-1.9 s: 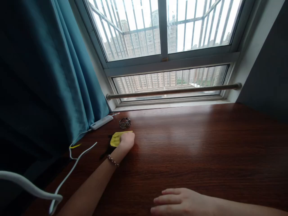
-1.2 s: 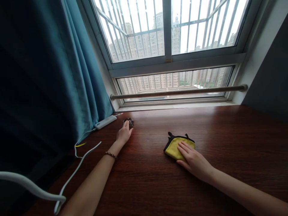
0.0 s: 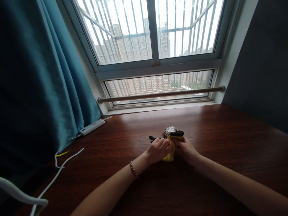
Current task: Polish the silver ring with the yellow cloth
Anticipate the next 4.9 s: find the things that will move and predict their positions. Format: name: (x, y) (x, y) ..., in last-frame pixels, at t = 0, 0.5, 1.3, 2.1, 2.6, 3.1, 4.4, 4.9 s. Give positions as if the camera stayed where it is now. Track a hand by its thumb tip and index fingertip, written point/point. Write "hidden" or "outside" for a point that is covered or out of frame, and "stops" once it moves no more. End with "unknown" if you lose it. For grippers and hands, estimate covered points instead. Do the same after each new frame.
shiny faceted silver ring: (170, 133) (170, 142) (168, 143) (168, 143) (166, 142) (169, 144) (166, 144) (163, 143)
yellow cloth with black trim: (171, 149) (168, 160) (165, 163) (166, 165) stops
left hand: (166, 148)/(172, 146) (172, 157)/(172, 140) (166, 145)/(170, 135) (169, 154)/(173, 137) (169, 151)/(171, 139) (174, 161)/(170, 133) (168, 153)/(173, 139) (169, 152)/(170, 138)
right hand: (174, 138)/(173, 136) (175, 142)/(174, 147) (171, 145)/(171, 147) (173, 144)/(172, 148) (171, 144)/(171, 148) (174, 142)/(172, 148) (172, 144)/(173, 150) (170, 144)/(172, 150)

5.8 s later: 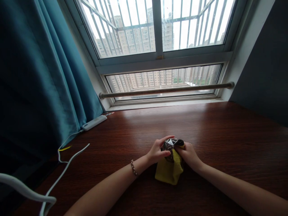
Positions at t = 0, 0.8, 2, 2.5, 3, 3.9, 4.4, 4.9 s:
shiny faceted silver ring: (168, 148) (168, 145) (170, 144) (169, 142) (170, 145) (170, 145) (163, 136) (167, 142)
yellow cloth with black trim: (170, 167) (170, 166) (170, 167) (170, 165) (170, 166) (172, 164) (170, 157) (169, 163)
left hand: (171, 153)/(174, 136) (170, 149)/(174, 138) (171, 149)/(174, 138) (174, 153)/(170, 131) (172, 154)/(173, 135) (175, 157)/(168, 136) (173, 148)/(162, 129) (174, 153)/(165, 132)
right hand: (174, 144)/(176, 150) (174, 143)/(175, 149) (174, 143)/(176, 150) (177, 139)/(176, 148) (175, 141)/(175, 149) (171, 145)/(173, 140) (179, 151)/(175, 140) (174, 156)/(167, 143)

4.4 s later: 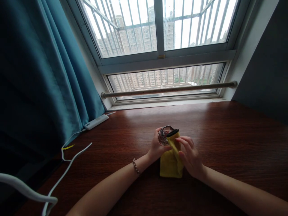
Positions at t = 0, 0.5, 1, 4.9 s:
shiny faceted silver ring: (165, 136) (168, 142) (168, 140) hidden
yellow cloth with black trim: (172, 157) (171, 163) (171, 163) (167, 160)
left hand: (174, 147)/(164, 129) (176, 153)/(166, 131) (175, 149)/(165, 131) (166, 134)/(180, 146)
right hand: (180, 151)/(177, 140) (176, 156)/(168, 143) (172, 152)/(170, 140) (171, 167)/(163, 150)

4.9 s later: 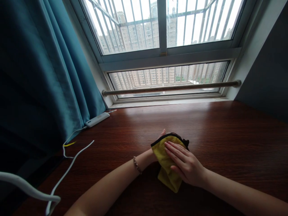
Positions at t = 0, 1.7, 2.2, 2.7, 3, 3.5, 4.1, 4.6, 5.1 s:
shiny faceted silver ring: hidden hidden (165, 138) (168, 140) (175, 148) (171, 140) (168, 136) (173, 141) (175, 145)
yellow cloth with black trim: (169, 160) (175, 160) (173, 160) (174, 159) (178, 162) (177, 158) (174, 158) (176, 158) (180, 166)
right hand: (173, 166)/(165, 149) (181, 143)/(177, 135) (179, 149)/(174, 139) (180, 148)/(177, 135) (187, 145)/(179, 137) (184, 141)/(177, 137) (182, 142)/(177, 140) (182, 141)/(178, 135) (182, 140)/(184, 148)

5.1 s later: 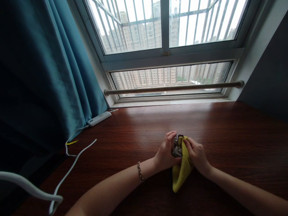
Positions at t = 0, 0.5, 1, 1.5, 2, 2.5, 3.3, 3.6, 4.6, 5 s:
shiny faceted silver ring: (178, 145) (170, 140) (172, 143) (174, 153) (169, 139) (165, 137) (165, 138) stops
yellow cloth with black trim: (182, 166) (180, 164) (182, 165) (181, 170) (178, 168) (221, 174) (262, 181) (264, 187) (251, 187) outside
left hand: (185, 159)/(177, 134) (176, 141)/(167, 131) (174, 142)/(174, 133) (176, 149)/(178, 139) (162, 131)/(169, 133) (157, 128)/(166, 131) (157, 129)/(165, 132) stops
right hand: (185, 140)/(186, 148) (185, 145)/(181, 143) (183, 141)/(182, 142) (185, 150)/(180, 146) (181, 167)/(173, 163) unknown

